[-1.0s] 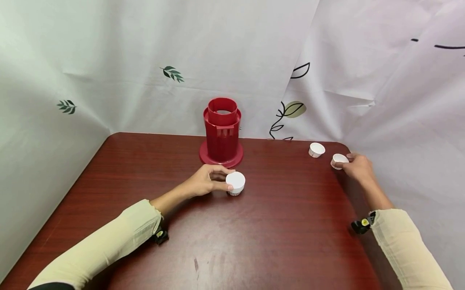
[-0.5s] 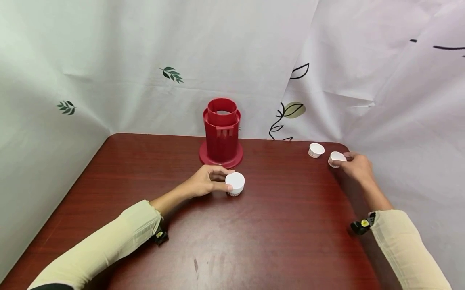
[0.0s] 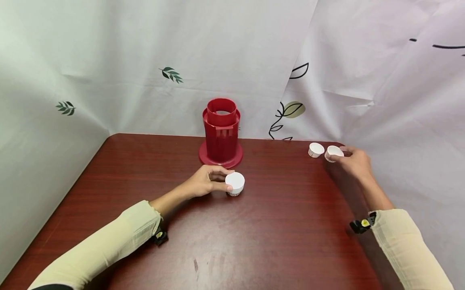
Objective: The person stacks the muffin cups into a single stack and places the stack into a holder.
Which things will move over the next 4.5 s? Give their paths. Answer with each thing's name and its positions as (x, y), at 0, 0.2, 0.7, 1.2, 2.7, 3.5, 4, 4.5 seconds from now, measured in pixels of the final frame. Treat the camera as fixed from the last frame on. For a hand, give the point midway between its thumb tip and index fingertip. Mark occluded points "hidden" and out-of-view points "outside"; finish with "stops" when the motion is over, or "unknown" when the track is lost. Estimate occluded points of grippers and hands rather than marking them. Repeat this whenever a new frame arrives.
white paper muffin cup: (333, 154) (330, 152) (314, 150) (296, 152) (262, 161) (246, 168) (239, 175) (235, 180)
right hand: (333, 153) (330, 151) (312, 148) (293, 152) (259, 161) (241, 169) (233, 177) (231, 181)

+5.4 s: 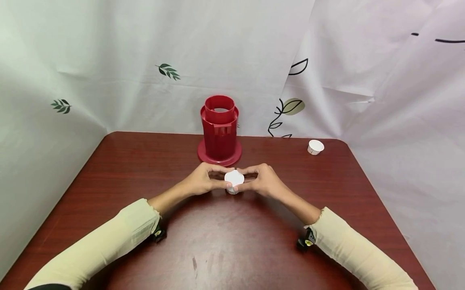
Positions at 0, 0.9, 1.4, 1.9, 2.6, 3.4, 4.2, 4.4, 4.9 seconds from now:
right hand: (230, 182) (231, 181) (240, 178) (252, 169) (270, 158) (285, 145) (300, 140) (305, 139) (315, 139)

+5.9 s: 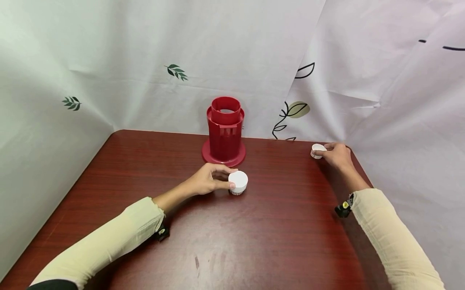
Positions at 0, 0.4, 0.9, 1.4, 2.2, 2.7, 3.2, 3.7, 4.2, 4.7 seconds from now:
white paper muffin cup: (318, 151) (316, 151) (309, 151) (300, 153) (287, 155) (274, 157) (260, 162) (246, 169) (241, 173) (237, 179)
right hand: (320, 149) (317, 149) (309, 149) (299, 151) (286, 153) (272, 156) (257, 161) (243, 169) (237, 173) (236, 178)

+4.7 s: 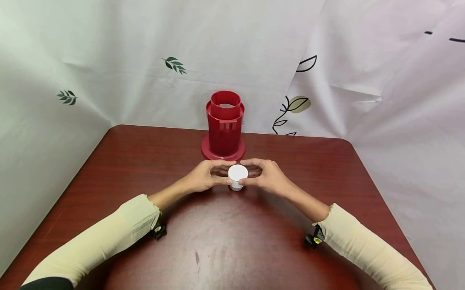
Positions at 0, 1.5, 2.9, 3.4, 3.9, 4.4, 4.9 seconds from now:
white paper muffin cup stack: (236, 185) (238, 183) (238, 181) (238, 176) (237, 165) (238, 146) (235, 130)
white paper muffin cup: (238, 175) (239, 175) (239, 176) (238, 170) (237, 160) (238, 139) (235, 123)
left hand: (231, 175) (233, 177) (234, 177) (233, 173) (231, 162) (231, 140) (228, 123)
right hand: (236, 174) (236, 179) (237, 179) (237, 173) (239, 162) (239, 141) (237, 123)

